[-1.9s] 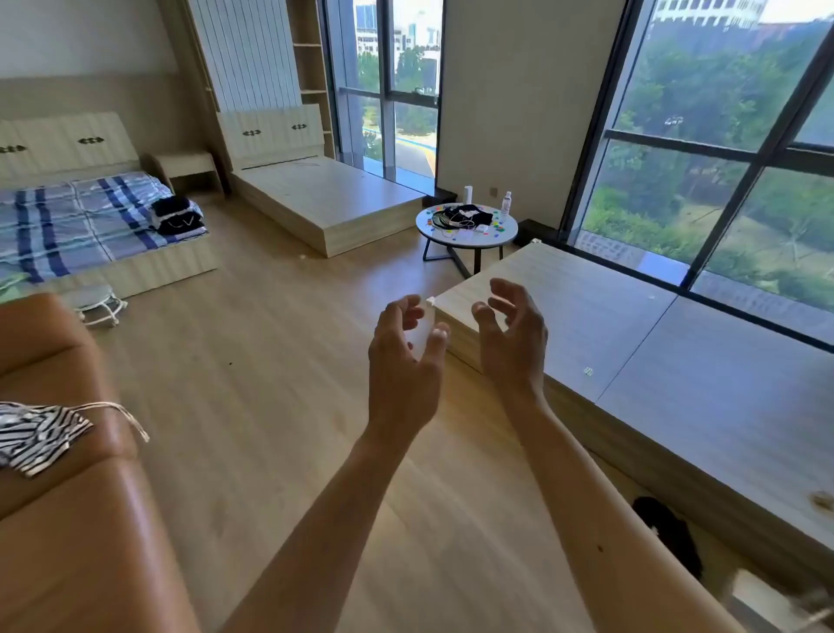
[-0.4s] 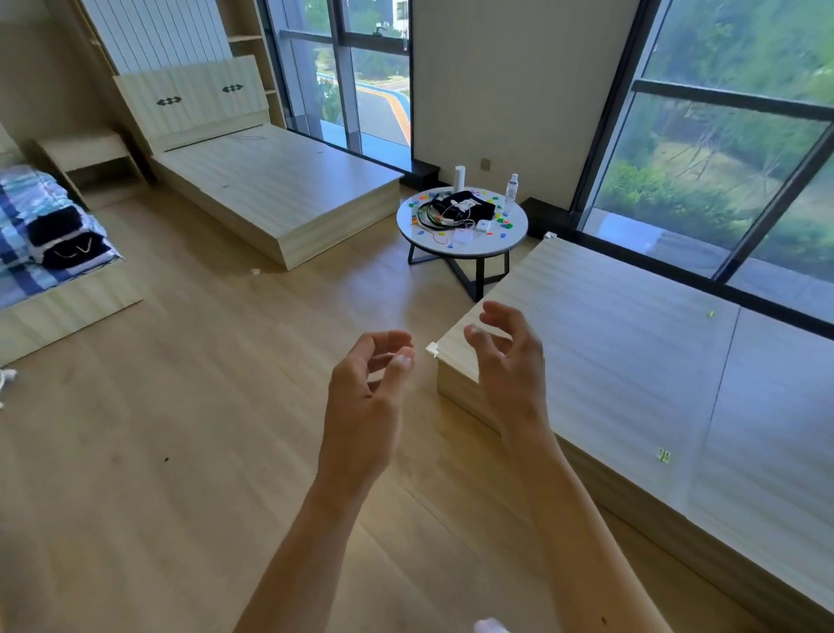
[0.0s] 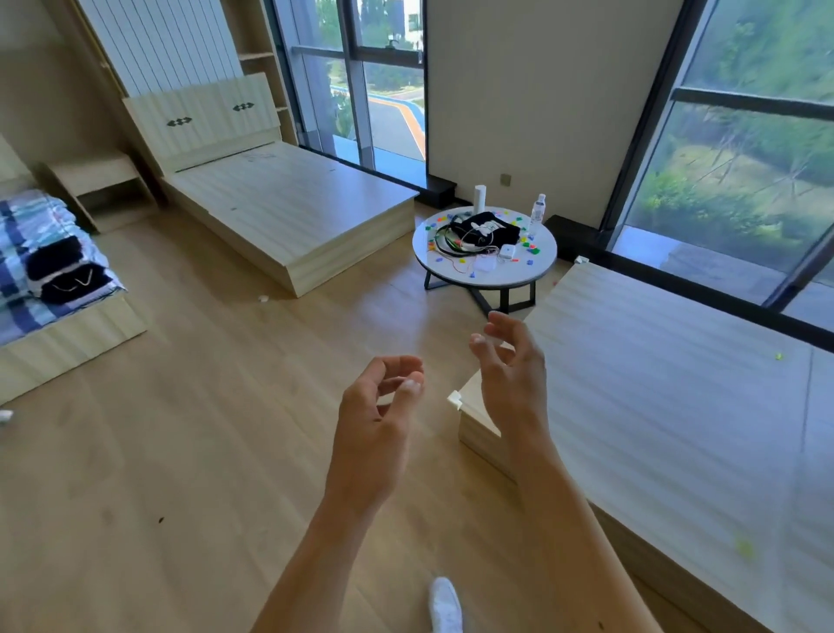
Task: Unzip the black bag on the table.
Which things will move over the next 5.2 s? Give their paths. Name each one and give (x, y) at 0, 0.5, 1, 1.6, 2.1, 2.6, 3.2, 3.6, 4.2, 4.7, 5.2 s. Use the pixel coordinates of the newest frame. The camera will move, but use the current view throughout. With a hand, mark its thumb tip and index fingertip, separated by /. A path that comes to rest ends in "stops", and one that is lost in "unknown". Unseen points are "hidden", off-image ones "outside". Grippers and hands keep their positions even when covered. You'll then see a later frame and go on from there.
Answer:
left hand: (414, 376)/(427, 365) (383, 223)/(392, 223) (363, 145)/(371, 150) (400, 113)/(405, 117) (435, 116)/(439, 119) (454, 132)/(456, 135) (465, 206)/(468, 207) (473, 235)/(480, 226) (473, 248)/(479, 249) (482, 238)/(478, 239) (483, 233)/(481, 235)
right hand: (477, 332)/(488, 312) (418, 229)/(427, 217) (397, 169)/(404, 161) (419, 134)/(426, 130) (448, 135)/(454, 133) (466, 148)/(473, 149) (480, 212)/(488, 209) (482, 235)/(486, 228) (484, 243)/(484, 243) (484, 241)/(487, 241) (487, 236)/(487, 237)

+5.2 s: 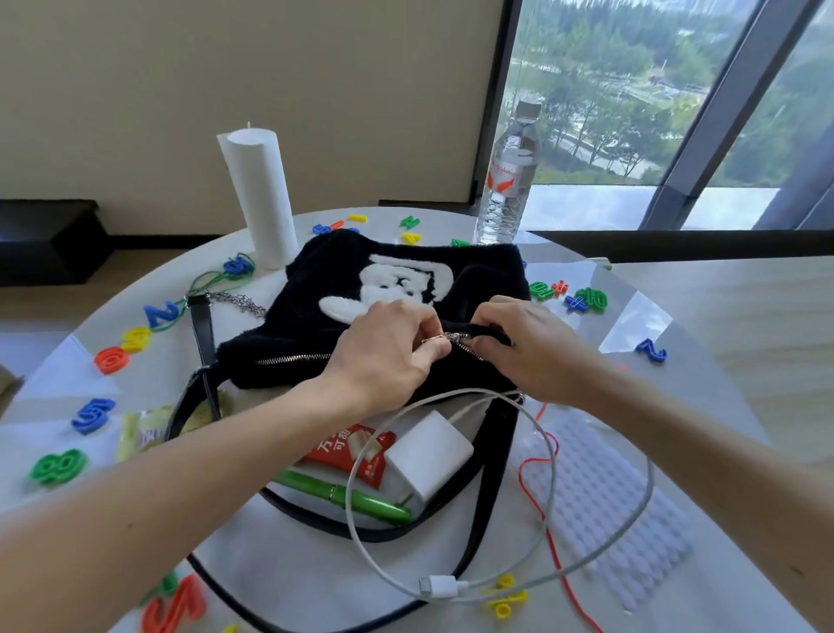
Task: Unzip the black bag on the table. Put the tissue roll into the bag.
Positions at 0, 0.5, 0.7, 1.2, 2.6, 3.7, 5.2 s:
black plush bag: (397, 294) (410, 309) (404, 315) (396, 316) (388, 323) (311, 299) (328, 358)
white tissue roll: (262, 198) (262, 198) (262, 198) (262, 198) (262, 198) (244, 164) (349, 196)
left hand: (451, 337)/(441, 347) (318, 336)/(301, 348) (257, 343)/(241, 356) (278, 344)/(263, 345) (350, 318)/(358, 248) (262, 266)/(277, 267) (316, 197)/(331, 155)
right hand: (468, 337)/(477, 345) (488, 335)/(495, 347) (488, 336)/(496, 349) (483, 342)/(490, 346) (408, 365)/(392, 292) (220, 148)/(251, 96) (364, 124)/(364, 79)

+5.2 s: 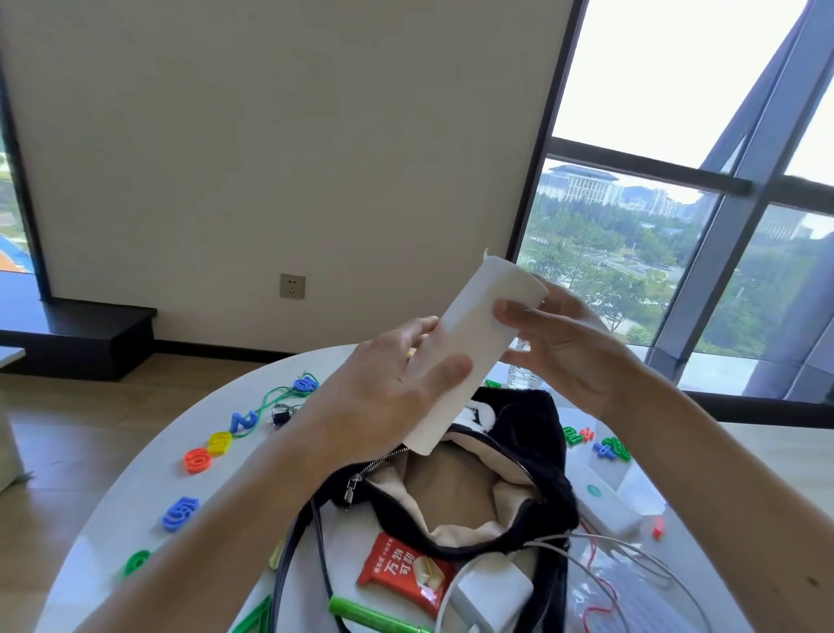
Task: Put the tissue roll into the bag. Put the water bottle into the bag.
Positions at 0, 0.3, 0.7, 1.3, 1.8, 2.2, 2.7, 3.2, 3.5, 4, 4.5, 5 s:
black plush bag: (472, 472) (472, 472) (472, 472) (472, 472) (459, 471) (453, 479) (440, 462) (439, 428) (440, 424) (440, 436) (450, 448) (459, 432)
white tissue roll: (469, 352) (460, 372) (461, 341) (471, 345) (518, 368) (513, 396) (445, 426) hidden hidden hidden hidden hidden
left hand: (469, 357)/(455, 323) (427, 347)/(422, 359) (466, 358)/(439, 339) (465, 401)/(458, 341) (415, 465)/(400, 454) (383, 435)/(400, 435) (408, 439)/(439, 374) (414, 422)/(452, 352) (418, 420)/(459, 347) (400, 441)/(424, 394) (406, 449)/(425, 419) (469, 440)/(476, 410)
right hand: (497, 314)/(480, 280) (477, 324)/(471, 290) (468, 310)/(476, 289) (446, 333)/(432, 340) (498, 373)/(545, 338) (494, 422)/(579, 382) (444, 461)/(465, 419) (447, 417)/(441, 392) (447, 462)/(451, 402) (432, 484)/(431, 462) (492, 442)/(502, 425) (528, 343)/(582, 321)

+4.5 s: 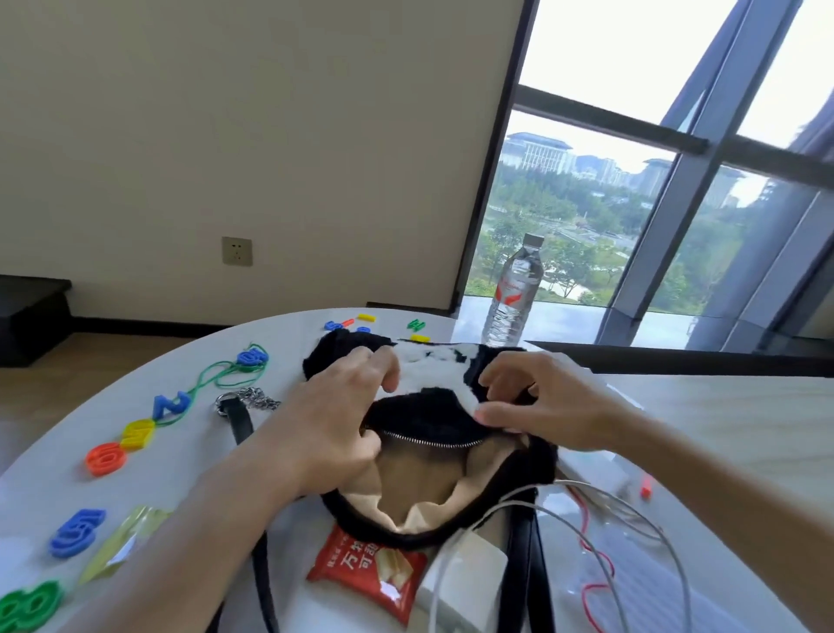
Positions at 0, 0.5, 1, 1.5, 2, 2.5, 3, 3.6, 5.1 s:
black plush bag: (430, 424) (440, 401) (429, 398) (437, 426) (413, 456) (401, 424) (403, 406) (432, 401) (535, 484)
clear water bottle: (513, 294) (513, 294) (512, 291) (578, 221) (488, 396) (399, 398) (386, 392) hidden (475, 454)
white charger with cable: (463, 581) (463, 581) (463, 581) (463, 581) (463, 581) (463, 581) (463, 581) (463, 581) (458, 557)
left hand: (374, 427)/(396, 391) (451, 411)/(457, 375) (428, 395)/(431, 356) (377, 419)/(356, 421) (379, 353)/(408, 348) (372, 330)/(372, 323) (343, 362)/(371, 364) (383, 368)/(420, 334) (488, 627)/(433, 562)
right hand: (477, 412)/(485, 392) (504, 301)/(560, 276) (494, 304)/(528, 298) (541, 250)/(569, 229) (443, 442)/(496, 346) (450, 406)/(431, 373) (453, 389)/(411, 343) (429, 377)/(422, 341) (556, 524)/(569, 489)

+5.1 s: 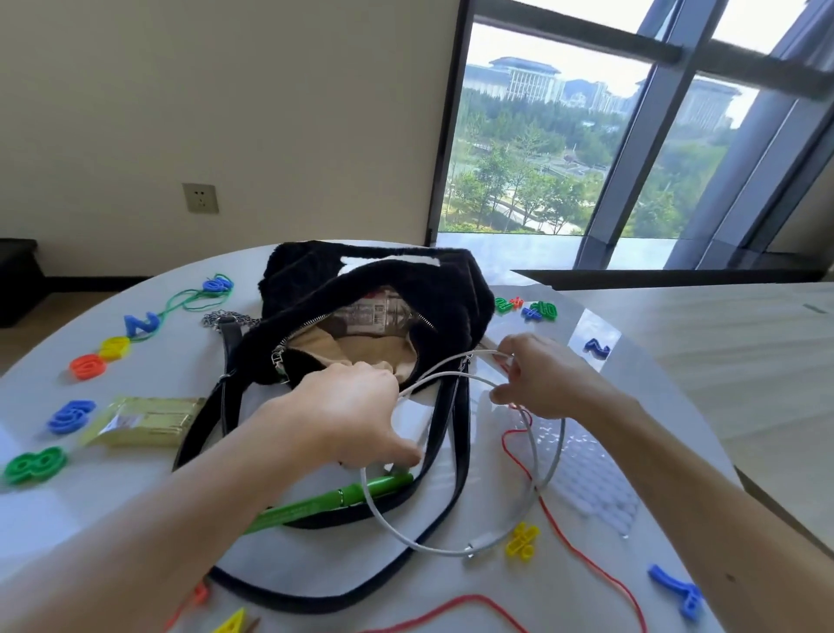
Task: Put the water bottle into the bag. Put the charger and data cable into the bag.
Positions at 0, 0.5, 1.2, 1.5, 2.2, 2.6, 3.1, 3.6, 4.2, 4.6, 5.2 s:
white charger with cable: (407, 424) (410, 404) (387, 294) (385, 276) (352, 244) (408, 317) (362, 256) (334, 252) (407, 301) (362, 333) (399, 303)
left hand: (418, 456)/(377, 420) (418, 448)/(389, 418) (416, 259)/(442, 276) (401, 216)/(441, 260) (383, 225)/(394, 221) (446, 322)/(464, 310) (420, 263)/(460, 229) (386, 221)/(403, 236) (475, 308)/(462, 292) (416, 389)/(427, 336) (464, 294)/(467, 274)
right hand: (489, 394)/(503, 367) (526, 307)/(531, 310) (537, 237)/(539, 245) (538, 227)/(529, 241) (520, 230)/(514, 258) (584, 187)/(575, 189) (424, 351)/(438, 322) (492, 219)/(497, 230) (462, 221)/(490, 230) (459, 311)/(457, 282) (495, 199)/(496, 242)

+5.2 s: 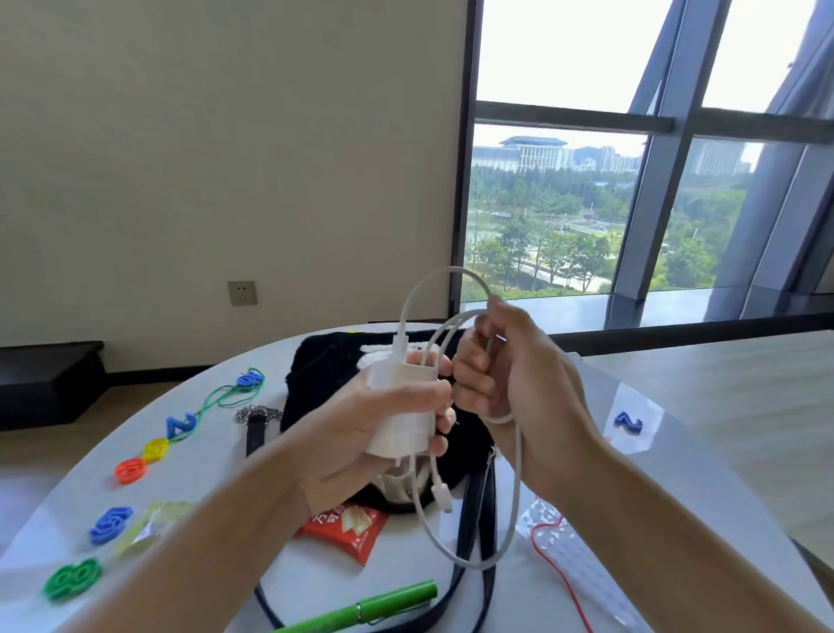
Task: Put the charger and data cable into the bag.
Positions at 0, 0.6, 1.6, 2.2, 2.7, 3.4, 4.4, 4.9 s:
black plush bag: (371, 398) (371, 398) (371, 398) (379, 410) (362, 394) (351, 397) (398, 414) (381, 439)
white charger with cable: (401, 407) (423, 410) (478, 367) (461, 418) hidden hidden hidden hidden
left hand: (456, 402)/(463, 375) (470, 341)/(481, 367) (411, 344)/(430, 368) (324, 405)/(334, 400) (329, 373)/(356, 342) (330, 391)/(358, 340) (342, 448)/(341, 419) (351, 436)/(343, 419)
right hand: (486, 303)/(488, 343) (495, 311)/(445, 327) (450, 368)/(440, 348) (442, 450)/(443, 429) (350, 388)/(349, 405) (347, 413)/(353, 393) (539, 411)/(549, 390) (521, 434)/(555, 419)

